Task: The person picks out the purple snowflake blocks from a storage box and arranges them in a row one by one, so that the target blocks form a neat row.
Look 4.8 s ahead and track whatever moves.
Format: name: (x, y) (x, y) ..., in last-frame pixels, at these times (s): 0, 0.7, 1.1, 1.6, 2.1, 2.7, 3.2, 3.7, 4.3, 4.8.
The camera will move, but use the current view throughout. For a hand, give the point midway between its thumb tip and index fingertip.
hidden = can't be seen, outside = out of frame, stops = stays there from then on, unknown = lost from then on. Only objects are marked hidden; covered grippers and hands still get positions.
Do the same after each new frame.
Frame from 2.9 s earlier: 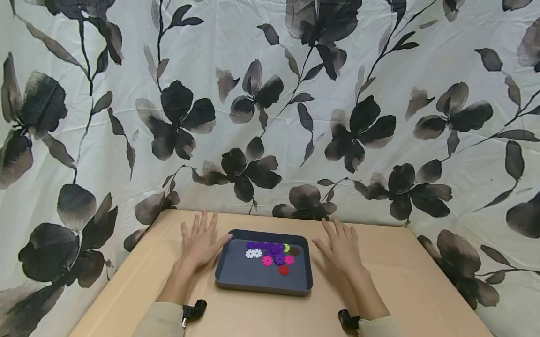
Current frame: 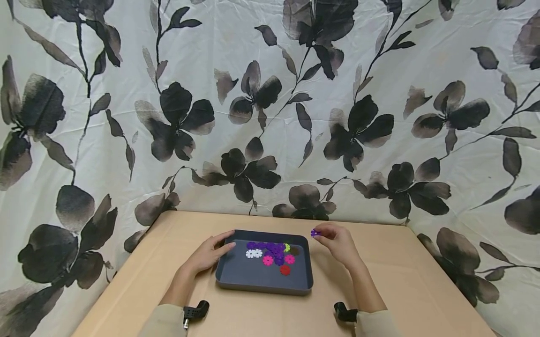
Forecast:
purple snowflake block: (314, 233) (321, 247) (320, 251) stops
right hand: (312, 236) (320, 249) (319, 254) (320, 253) (313, 236) (280, 243) (270, 249) (272, 253) (272, 255) (275, 249)

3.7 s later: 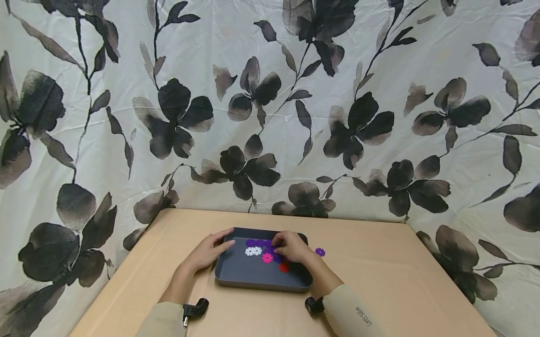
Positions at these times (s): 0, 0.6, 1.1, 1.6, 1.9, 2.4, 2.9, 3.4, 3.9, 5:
purple snowflake block: (275, 248) (275, 249) (277, 244) (289, 238) (294, 236) (306, 234) (323, 237) (329, 244) (329, 250) (330, 253)
right hand: (271, 251) (272, 252) (274, 247) (287, 240) (291, 238) (305, 235) (322, 239) (328, 246) (328, 252) (318, 239)

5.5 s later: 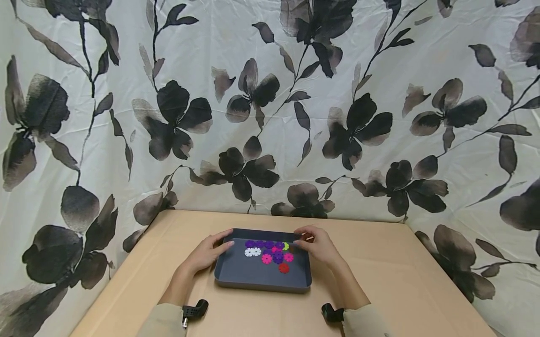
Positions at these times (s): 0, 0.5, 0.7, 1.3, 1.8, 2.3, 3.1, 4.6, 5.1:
purple snowflake block: (278, 255) (278, 255) (278, 255) (277, 254) (277, 254) (278, 253) (295, 238) (337, 245) (339, 252)
right hand: (293, 239) (276, 249) (275, 253) (274, 258) (274, 258) (275, 259) (291, 241) (335, 247) (337, 254)

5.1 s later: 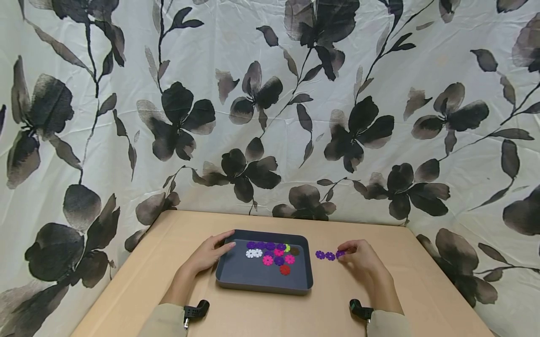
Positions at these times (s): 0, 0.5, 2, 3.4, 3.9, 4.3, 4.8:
right hand: (338, 256) (339, 258) (294, 238) (274, 262) (275, 263) (275, 263) (277, 258)

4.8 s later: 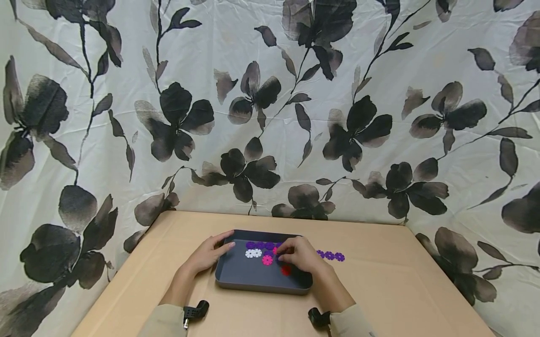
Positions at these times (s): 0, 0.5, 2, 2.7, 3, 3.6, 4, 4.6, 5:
purple snowflake block: (279, 255) (301, 240) (347, 245) (349, 253) stops
right hand: (276, 258) (297, 243) (346, 248) (349, 256) (349, 256) (347, 250) (332, 233) (295, 236) (281, 243)

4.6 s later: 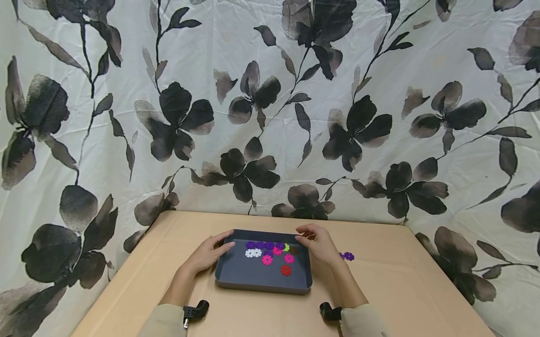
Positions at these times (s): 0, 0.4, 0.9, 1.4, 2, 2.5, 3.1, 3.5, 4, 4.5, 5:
purple snowflake block: (280, 246) (280, 246) (280, 246) (280, 246) (280, 248) (282, 247) (299, 238) (322, 233) (341, 233) (349, 240) (356, 247)
right hand: (295, 236) (281, 243) (278, 246) (277, 250) (276, 253) (278, 252) (295, 241) (320, 235) (340, 235) (349, 242) (355, 251)

